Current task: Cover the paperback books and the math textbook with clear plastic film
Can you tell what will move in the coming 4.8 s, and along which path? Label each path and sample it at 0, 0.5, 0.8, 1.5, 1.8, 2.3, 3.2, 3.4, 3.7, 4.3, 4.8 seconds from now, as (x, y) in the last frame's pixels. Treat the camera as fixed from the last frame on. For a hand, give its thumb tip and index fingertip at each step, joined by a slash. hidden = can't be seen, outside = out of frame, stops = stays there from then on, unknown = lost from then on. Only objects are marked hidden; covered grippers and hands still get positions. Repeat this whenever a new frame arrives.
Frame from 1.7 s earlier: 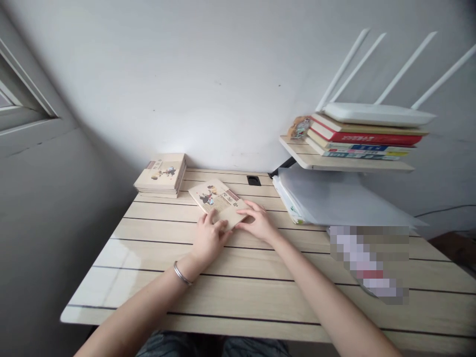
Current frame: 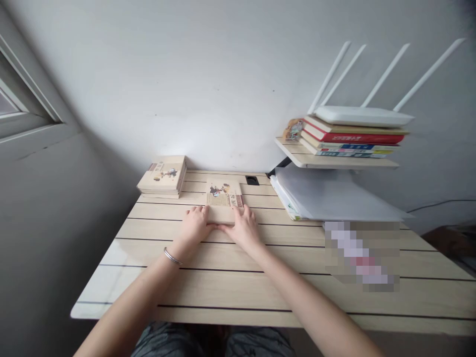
small bunch of beige paperbacks: (225, 201) (227, 200) (228, 199) (222, 207) (224, 213) (227, 186) (224, 196) (224, 200) (223, 203) (224, 206) (197, 178)
left hand: (216, 225)/(209, 209) (208, 222)/(210, 209) (224, 216)/(223, 220) (223, 196)/(222, 192) (220, 201)/(210, 201) (213, 184)/(209, 182) (214, 195)/(211, 200) (215, 200)/(210, 204) (211, 210)/(203, 203) (213, 218)/(206, 208) (178, 190)/(174, 181)
right hand: (221, 225)/(232, 206) (248, 221)/(243, 211) unknown

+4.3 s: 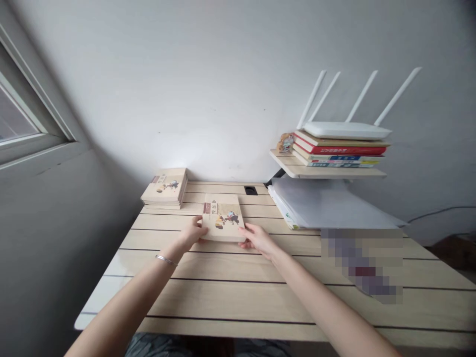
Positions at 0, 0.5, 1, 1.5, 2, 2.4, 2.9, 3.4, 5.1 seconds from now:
small bunch of beige paperbacks: (223, 216) (198, 190) (180, 185) (164, 180) stops
thick stack of beige paperbacks: (165, 187) (165, 187) (165, 187) (165, 187) (165, 187) (165, 187) (165, 187) (165, 187) (166, 204)
left hand: (213, 229)/(206, 218) (179, 201)/(176, 193) (165, 206)/(161, 191) (151, 195)/(148, 184) (149, 197)/(147, 186) (150, 195)/(146, 186) (151, 199)/(146, 186) (153, 200)/(144, 187) (148, 188)/(153, 195)
right hand: (236, 228)/(236, 228) (213, 201)/(212, 198) (195, 191)/(193, 192) (175, 185)/(174, 189) (175, 188)/(175, 192) (175, 190)/(176, 191) (172, 200)/(170, 186) (172, 202)/(172, 186) (173, 189)/(175, 195)

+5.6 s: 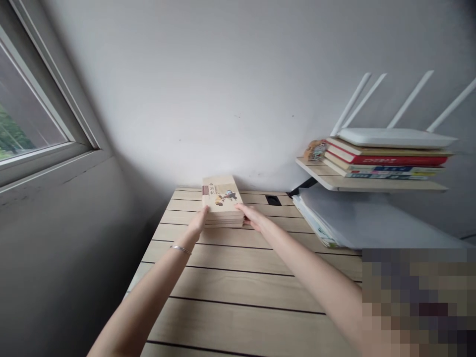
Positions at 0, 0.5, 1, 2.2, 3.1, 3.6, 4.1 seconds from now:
small bunch of beige paperbacks: (222, 194) (230, 194) (238, 193) (239, 194) (214, 194) (187, 188) (184, 188)
thick stack of beige paperbacks: (222, 219) (231, 218) (239, 216) (238, 218) (212, 220) (185, 212) (182, 210)

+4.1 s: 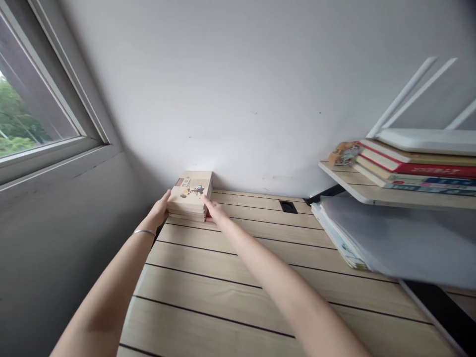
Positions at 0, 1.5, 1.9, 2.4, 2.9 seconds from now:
bundle of clear plastic covers: (402, 242) (402, 242) (402, 242) (425, 237) (398, 245)
left hand: (172, 192)/(176, 199) (240, 264)/(232, 245) (244, 261)/(236, 245) (243, 258)/(239, 246) (345, 237)/(367, 258)
right hand: (201, 198)/(202, 203) (292, 294)/(277, 285) (389, 273)/(376, 252) (431, 246)/(415, 238) (405, 270)/(374, 252)

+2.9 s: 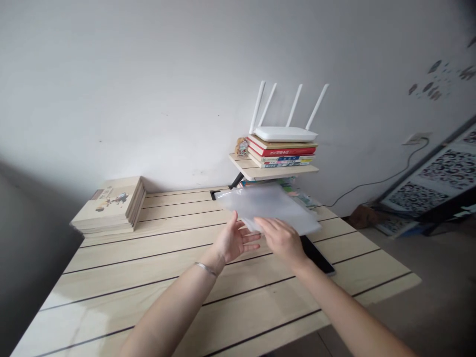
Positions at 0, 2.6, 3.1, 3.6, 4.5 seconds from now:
bundle of clear plastic covers: (269, 208) (277, 209) (279, 207) (268, 204) (248, 238)
blue math textbook: (279, 182) (194, 227) (201, 224) (215, 212) (204, 209)
stack of workbooks with pink cover: hidden (193, 263) (202, 260) (220, 241) hidden
left hand: (239, 212)/(252, 223) (186, 204)/(177, 206) (191, 226)/(178, 222) (202, 215)/(193, 210) (211, 237)/(211, 220)
right hand: (270, 224)/(257, 217) (306, 227)/(295, 226) (286, 227)/(270, 218) (284, 203)/(281, 202) (284, 251)/(279, 235)

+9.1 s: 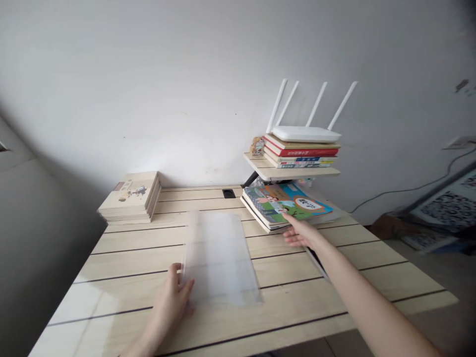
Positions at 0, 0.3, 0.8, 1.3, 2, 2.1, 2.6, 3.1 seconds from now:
single clear plastic cover: (220, 258) (222, 249) (224, 246) (224, 246) (224, 246) (224, 246) (227, 246) (224, 242)
blue math textbook: (286, 203) (286, 203) (286, 204) (289, 205) (260, 243) (236, 256) (157, 291) (155, 291)
stack of workbooks with pink cover: (268, 225) (290, 210) stops
left hand: (193, 274)/(185, 270) (197, 261)/(190, 256) (194, 268)/(192, 258) (193, 268)/(193, 260) (182, 248)/(191, 253) (189, 255)/(197, 259) (140, 299)/(138, 282) (141, 297)/(141, 281)
right hand: (281, 212)/(283, 220) (283, 214)/(289, 224) (283, 214)/(289, 223) (281, 217)/(285, 224) (283, 251)/(278, 244) (263, 265)/(255, 255) (248, 244)/(255, 242) (237, 240)/(237, 239)

